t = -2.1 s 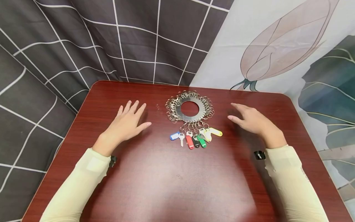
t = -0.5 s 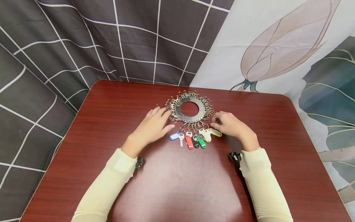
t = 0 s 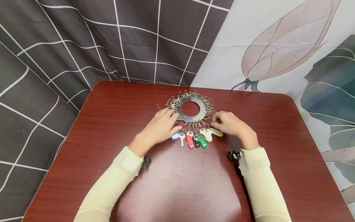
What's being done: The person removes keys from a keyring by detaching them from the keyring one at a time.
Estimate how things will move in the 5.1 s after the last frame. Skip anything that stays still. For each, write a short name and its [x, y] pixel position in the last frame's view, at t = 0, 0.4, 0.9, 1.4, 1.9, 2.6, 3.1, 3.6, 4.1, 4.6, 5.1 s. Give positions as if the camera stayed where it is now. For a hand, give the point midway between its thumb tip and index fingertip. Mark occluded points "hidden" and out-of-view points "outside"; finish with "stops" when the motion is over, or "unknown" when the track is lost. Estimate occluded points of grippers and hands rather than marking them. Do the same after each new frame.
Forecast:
key with yellow tag: [216, 132] [216, 132] [217, 133] [216, 134] [217, 133] [217, 132] [213, 127] [209, 121] stops
left hand: [182, 121] [181, 124] [194, 121] [207, 120] [210, 124] [209, 124] [208, 122] [206, 118] [205, 115] [205, 116] [207, 118]
right hand: [215, 124] [214, 127] [213, 129] [214, 130] [214, 129] [216, 128] [214, 125] [211, 121] [210, 119] stops

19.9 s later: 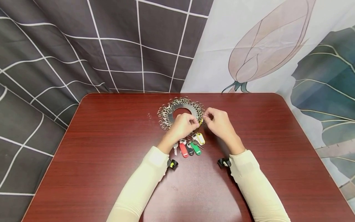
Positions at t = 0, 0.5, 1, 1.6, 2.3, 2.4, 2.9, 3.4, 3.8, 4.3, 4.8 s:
key with yellow tag: [202, 121] [204, 119] [205, 118] [219, 109] [239, 95] [240, 95] [243, 97] [241, 98] [239, 99] [236, 100] [236, 100]
left hand: [201, 126] [203, 130] [200, 125] [189, 124] [173, 127] [172, 128] [166, 140] [171, 141] [173, 137] [175, 130] [178, 128]
right hand: [208, 117] [211, 114] [212, 113] [226, 103] [248, 89] [249, 88] [249, 92] [236, 95] [233, 97] [216, 103] [202, 126]

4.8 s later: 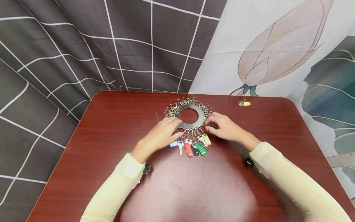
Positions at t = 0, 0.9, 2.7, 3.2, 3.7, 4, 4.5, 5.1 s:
key with yellow tag: [206, 140] [205, 139] [200, 133] [199, 133] [199, 133] [199, 134] [201, 134] [203, 132]
left hand: [185, 128] [193, 129] [199, 129] stops
right hand: [208, 127] [207, 134] [203, 127] [202, 127] [201, 127] [200, 129] [202, 128] [205, 127]

